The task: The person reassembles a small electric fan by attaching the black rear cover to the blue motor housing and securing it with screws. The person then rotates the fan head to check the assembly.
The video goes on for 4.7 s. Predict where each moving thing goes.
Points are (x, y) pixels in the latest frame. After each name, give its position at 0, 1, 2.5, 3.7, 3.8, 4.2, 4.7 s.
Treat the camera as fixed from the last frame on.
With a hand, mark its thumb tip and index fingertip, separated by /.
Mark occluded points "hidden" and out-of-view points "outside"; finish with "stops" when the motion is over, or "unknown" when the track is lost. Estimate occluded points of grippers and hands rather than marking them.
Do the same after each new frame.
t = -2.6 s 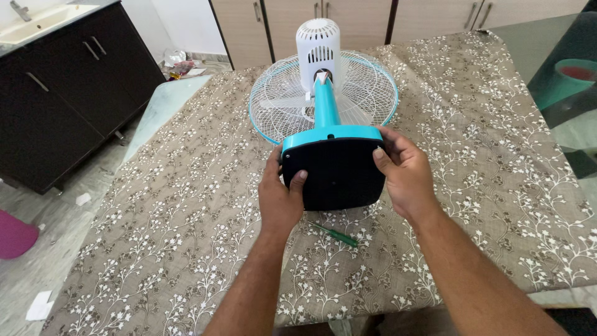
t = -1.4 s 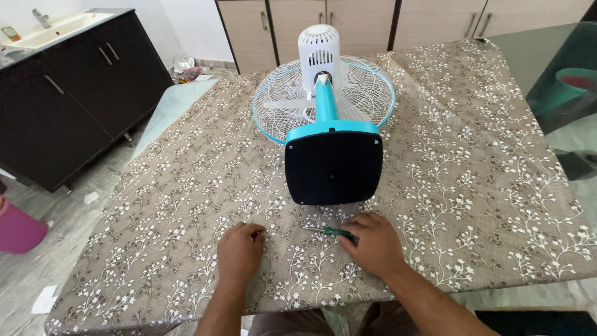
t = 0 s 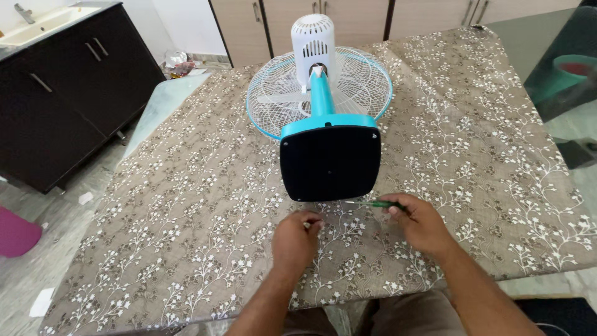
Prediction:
green-handled screwdriver: (378, 203) (411, 193) (385, 169) (382, 170) (381, 169) stops
left hand: (320, 223)/(320, 220) (331, 196)/(324, 185) (362, 141)/(339, 112) stops
right hand: (388, 208)/(378, 200) (407, 199)/(411, 194) (380, 169)/(381, 155) (384, 154)/(374, 160) (388, 150)/(382, 160) (383, 154)/(375, 164) (371, 164)/(376, 163)

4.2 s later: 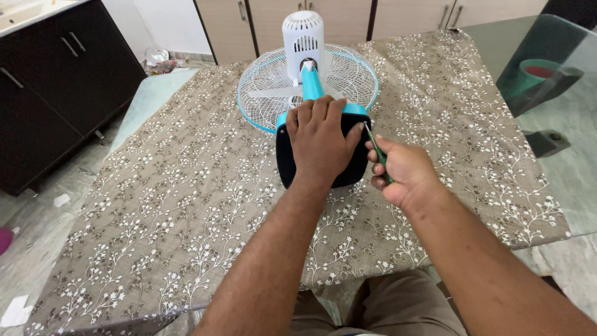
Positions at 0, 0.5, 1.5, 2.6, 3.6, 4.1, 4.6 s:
right hand: (380, 139)/(373, 149) (370, 148)/(375, 147) (373, 142)/(381, 148) (372, 147)/(373, 153) (377, 142)/(374, 146) (372, 142)/(376, 139) (377, 137)/(374, 143)

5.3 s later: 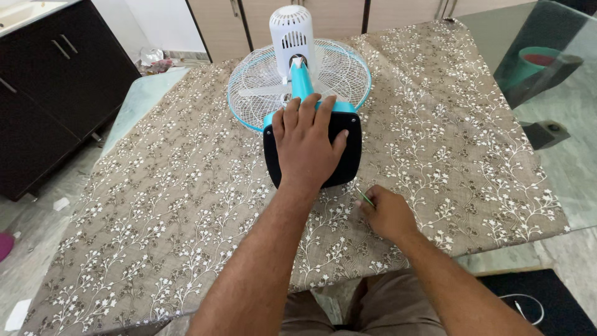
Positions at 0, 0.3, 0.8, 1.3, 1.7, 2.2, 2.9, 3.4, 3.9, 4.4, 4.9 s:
green-handled screwdriver: (367, 199) (358, 212) (358, 212) (367, 201) (362, 184) (359, 184) (356, 181) (363, 183) (360, 198) stops
left hand: (344, 134)/(330, 96) (328, 154)/(310, 118) (296, 184)/(272, 168) (296, 185)/(281, 177) (296, 185)/(279, 175) (295, 185)/(279, 176) (295, 184)/(282, 179) (296, 185)/(281, 180) (296, 186)/(282, 183) (297, 185)/(282, 182) (299, 182)/(287, 167)
right hand: (357, 202)/(368, 202) (349, 216)/(355, 211) (352, 218)/(358, 217) (357, 201)/(360, 200) (349, 186)/(352, 183) (346, 187)/(356, 182) (346, 184)/(354, 187) (352, 191)/(369, 176) (359, 204)/(360, 195) (359, 202)/(361, 194) (355, 202)/(358, 199)

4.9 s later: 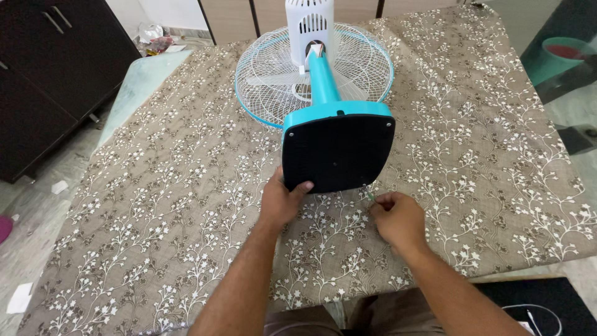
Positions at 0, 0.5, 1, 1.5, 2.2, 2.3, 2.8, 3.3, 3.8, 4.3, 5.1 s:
green-handled screwdriver: (375, 201) (375, 213) (373, 211) (376, 207) (374, 206) (375, 207) (379, 199) (378, 208) (357, 229) (312, 229) (188, 254)
left hand: (313, 183)/(300, 166) (312, 185)/(298, 171) (311, 185)/(301, 173) (313, 184)/(301, 170) (310, 185)/(300, 172) (311, 185)/(301, 173) (309, 185)/(298, 172) (312, 187)/(303, 175) (299, 190)/(282, 175) (295, 245)/(293, 242) (237, 229)/(217, 215)
right hand: (373, 207)/(376, 203) (375, 201)/(367, 199) (378, 204)/(366, 205) (378, 204)/(367, 202) (379, 202)/(367, 204) (377, 200)/(366, 201) (377, 202)/(379, 200) (376, 196)/(373, 199) (352, 215)/(349, 216) (318, 258)/(310, 234) (372, 216)/(380, 202)

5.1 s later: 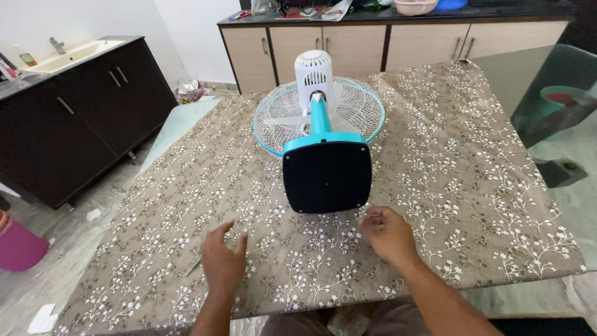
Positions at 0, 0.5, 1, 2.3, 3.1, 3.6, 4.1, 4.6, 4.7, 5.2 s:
blue and white table fan: (321, 125) (319, 125) (350, 110) (366, 109) (368, 104) (356, 113) (353, 130) (356, 140) stops
left hand: (247, 233)/(231, 222) (302, 198)/(300, 189) (352, 189)/(345, 190) (282, 142)/(286, 157) (292, 150)/(293, 145) (301, 179)/(298, 177) (337, 212)/(324, 198) (273, 217)/(283, 220) (252, 208)/(259, 213) (234, 185)/(246, 187)
right hand: (360, 224)/(368, 213) (348, 210)/(376, 186) (380, 189)/(417, 169) (392, 188)/(428, 162) (405, 184)/(433, 164) (425, 175)/(446, 174) (437, 171)/(456, 170) (435, 181)/(461, 191) (430, 180)/(453, 184) (386, 172)/(370, 174)

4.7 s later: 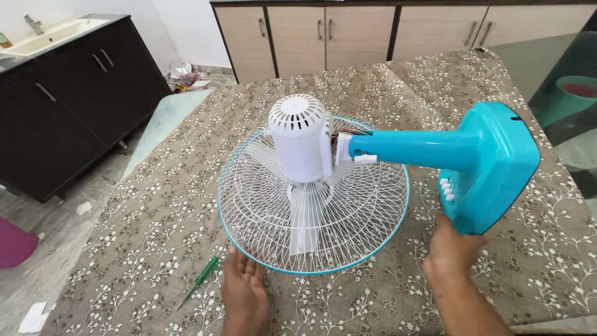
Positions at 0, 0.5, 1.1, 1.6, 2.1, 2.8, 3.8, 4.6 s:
left hand: (232, 250)/(243, 249) (214, 218)/(229, 216) (180, 230)/(199, 233) (193, 236)/(188, 233) (237, 216)/(228, 194) (244, 200)/(222, 178) (217, 228)/(163, 186) (220, 215)/(220, 217)
right hand: (439, 214)/(466, 217) (389, 208)/(370, 205) (429, 194)/(394, 186) (452, 168)/(399, 166) (424, 175)/(388, 174) (415, 183)/(392, 176) (467, 202)/(432, 171) (409, 171)/(408, 152)

